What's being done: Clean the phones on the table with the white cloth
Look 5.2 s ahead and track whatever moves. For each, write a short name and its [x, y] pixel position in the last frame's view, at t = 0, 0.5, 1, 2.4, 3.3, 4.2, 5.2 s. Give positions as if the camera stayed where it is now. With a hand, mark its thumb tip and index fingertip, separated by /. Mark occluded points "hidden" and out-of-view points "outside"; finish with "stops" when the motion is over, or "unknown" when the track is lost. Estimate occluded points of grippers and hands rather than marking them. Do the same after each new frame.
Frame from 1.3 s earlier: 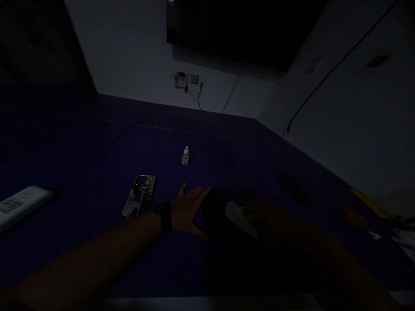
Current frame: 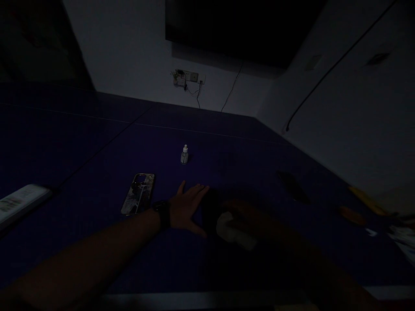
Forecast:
white cloth: [233, 232] [221, 212] [220, 212] [222, 216] [218, 212] [213, 196] [220, 197]
right hand: [229, 223]/[221, 212] [220, 199]/[217, 199] [222, 207]/[221, 202] [220, 212]/[223, 203] [226, 232]/[208, 218] [219, 212]/[204, 201] [227, 212]/[212, 200]

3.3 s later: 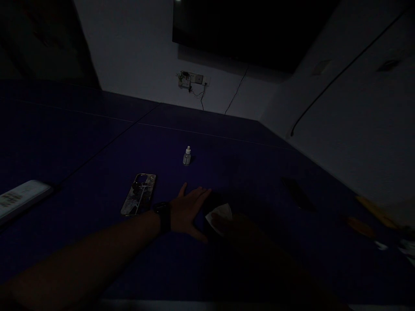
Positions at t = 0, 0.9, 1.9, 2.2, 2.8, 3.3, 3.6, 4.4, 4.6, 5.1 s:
white cloth: [219, 217] [215, 200] [222, 201] [224, 232] [225, 215] [224, 200] [223, 205] [211, 209] [218, 233] [222, 203]
right hand: [227, 237]/[210, 223] [220, 216]/[206, 204] [229, 217]/[214, 203] [236, 252]/[217, 235] [233, 235]/[216, 218] [230, 216]/[215, 202] [231, 224]/[215, 208] [220, 228]/[204, 214] [228, 253]/[210, 238] [229, 221]/[215, 205]

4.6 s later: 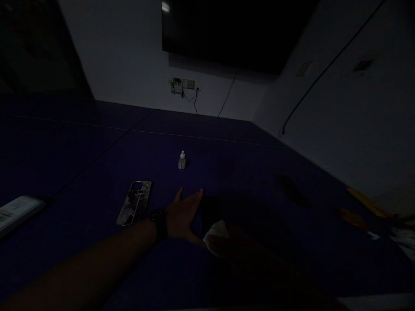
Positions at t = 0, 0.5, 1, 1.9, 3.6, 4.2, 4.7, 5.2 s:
white cloth: [216, 236] [219, 205] [231, 213] [220, 208] [220, 193] [222, 202] [222, 208] [218, 210]
dark blue smartphone: [213, 219] [214, 223] [211, 218] [201, 205] [203, 214] [204, 223] [205, 220] [204, 219]
left hand: [205, 248]/[205, 189] [206, 247]/[206, 190] [211, 232]/[203, 196] [199, 188]/[209, 192] [213, 226]/[223, 213] [209, 239]/[215, 221] [209, 242]/[216, 221] [185, 214]/[214, 223]
right hand: [227, 255]/[208, 241] [227, 223]/[212, 208] [223, 243]/[224, 211] [213, 222]/[209, 200] [215, 212]/[207, 206] [241, 216]/[227, 207] [228, 221]/[213, 214] [222, 222]/[211, 213]

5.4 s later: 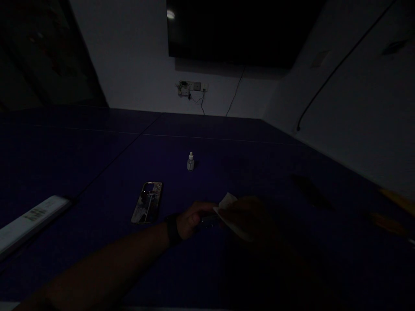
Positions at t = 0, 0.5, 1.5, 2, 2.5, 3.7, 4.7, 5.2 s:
white cloth: [230, 213] [230, 211] [232, 207] [231, 204] [225, 207] [238, 207] stops
left hand: [195, 214]/[226, 224] [196, 215]/[225, 224] [194, 208]/[223, 222] [194, 210]/[220, 223] [194, 207]/[218, 222] [194, 206]/[221, 219] stops

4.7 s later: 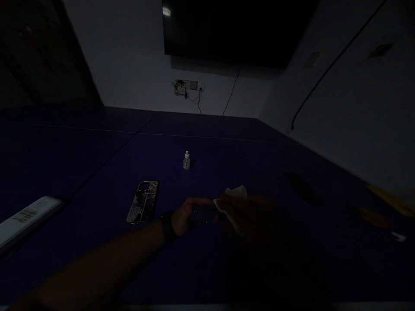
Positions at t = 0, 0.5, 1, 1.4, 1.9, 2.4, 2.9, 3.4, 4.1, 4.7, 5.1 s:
white cloth: [231, 204] [231, 203] [221, 205] [226, 204] [217, 205] [209, 206] [224, 204] [232, 200] [239, 200] [244, 200] [250, 204]
dark blue smartphone: [207, 214] [207, 215] [206, 216] [208, 217] [204, 218] [201, 218] [205, 216] [206, 217] [212, 205] [217, 205] [219, 205]
left hand: [187, 204]/[216, 215] [188, 205]/[216, 217] [189, 206]/[214, 218] [189, 208]/[219, 220] [188, 211]/[213, 219] [189, 208]/[211, 218] [188, 206]/[216, 221] [209, 270]/[221, 201] [212, 212]/[216, 199] [210, 207]/[214, 195] [210, 209]/[214, 203]
right hand: [225, 213]/[217, 201] [226, 214]/[217, 202] [217, 217]/[208, 212] [225, 214]/[218, 213] [216, 216]/[206, 215] [210, 216]/[200, 215] [223, 213]/[213, 208] [226, 205]/[221, 197] [233, 198]/[229, 202] [237, 198]/[234, 198] [250, 207]/[240, 205]

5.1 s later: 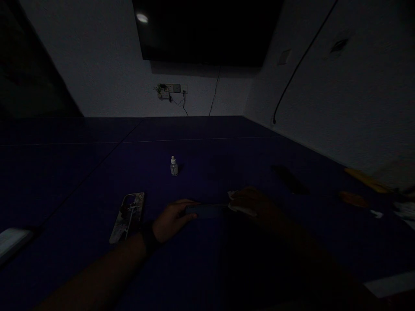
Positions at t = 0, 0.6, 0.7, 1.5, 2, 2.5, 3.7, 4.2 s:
white cloth: [239, 204] [235, 204] [236, 202] [223, 201] [207, 203] [224, 201] [235, 201] [232, 201]
right hand: [239, 208]/[229, 206] [240, 210]/[226, 206] [242, 210]/[225, 205] [227, 208]/[214, 205] [208, 212]/[198, 208] [228, 211]/[215, 205] [240, 211]/[226, 204] [233, 204]/[224, 200]

